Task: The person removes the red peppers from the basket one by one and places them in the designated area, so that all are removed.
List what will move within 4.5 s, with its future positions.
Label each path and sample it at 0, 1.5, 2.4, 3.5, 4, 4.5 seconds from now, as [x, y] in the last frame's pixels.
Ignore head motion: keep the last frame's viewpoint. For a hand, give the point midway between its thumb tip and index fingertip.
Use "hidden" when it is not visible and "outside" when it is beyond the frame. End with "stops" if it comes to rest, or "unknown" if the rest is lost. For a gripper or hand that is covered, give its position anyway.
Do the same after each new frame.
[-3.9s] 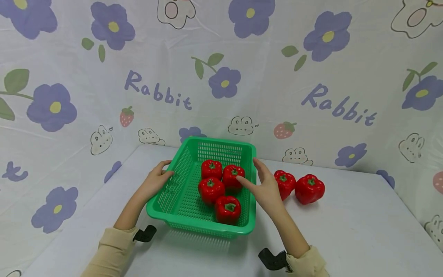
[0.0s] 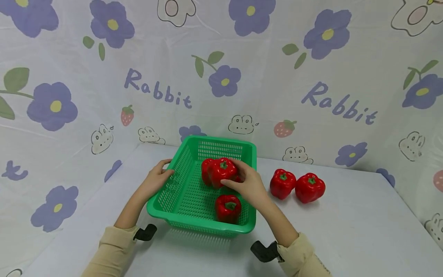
red bell pepper: [223, 172] [293, 165] [342, 171] [349, 199] [348, 199] [346, 197]
right hand: [230, 167] [295, 159] [340, 165] [346, 189] stops

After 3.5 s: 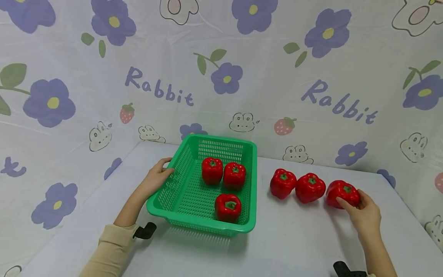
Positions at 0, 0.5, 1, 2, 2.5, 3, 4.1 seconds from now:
right hand: [343, 187] [342, 188] [340, 188] [337, 175] [319, 169] [299, 166] [256, 170]

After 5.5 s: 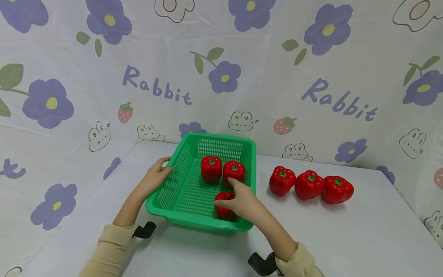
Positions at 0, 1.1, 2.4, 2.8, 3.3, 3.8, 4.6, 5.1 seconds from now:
red bell pepper: [224, 207] [222, 206] [215, 207] [216, 200] [232, 187] [260, 181] [276, 197] [279, 202]
right hand: [225, 185] [223, 187] [217, 195] [219, 186] [236, 175] [263, 170] [278, 184] [280, 189]

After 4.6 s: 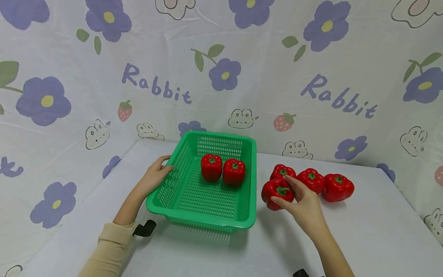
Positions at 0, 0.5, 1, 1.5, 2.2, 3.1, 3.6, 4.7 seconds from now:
red bell pepper: [277, 194] [280, 198] [280, 203] [280, 202] [284, 200] stops
right hand: [279, 181] [280, 187] [279, 190] [281, 188] [278, 175] [258, 159] [246, 148] [232, 134]

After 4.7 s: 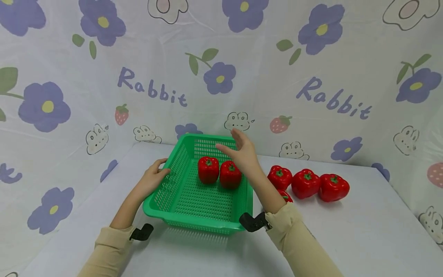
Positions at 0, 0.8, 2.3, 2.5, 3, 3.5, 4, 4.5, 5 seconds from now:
red bell pepper: [208, 170] [208, 170] [207, 171] [206, 171] [202, 172] [201, 171] [200, 164] [203, 157] [220, 153]
right hand: [229, 137] [214, 145] [210, 154] [209, 156] [205, 160] [205, 158] [205, 152] [208, 147] [225, 144]

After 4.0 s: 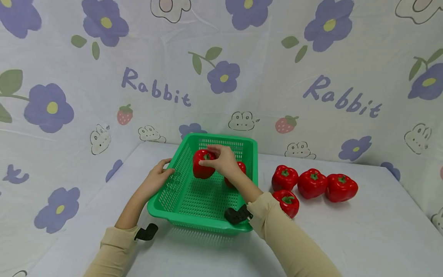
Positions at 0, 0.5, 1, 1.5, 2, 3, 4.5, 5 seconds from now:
red bell pepper: [204, 164] [207, 157] [224, 152] [247, 159] [278, 170] [321, 195] [315, 204] [314, 205]
right hand: [209, 152] [212, 147] [229, 143] [252, 151] [282, 161] [320, 183] [315, 191] [315, 185]

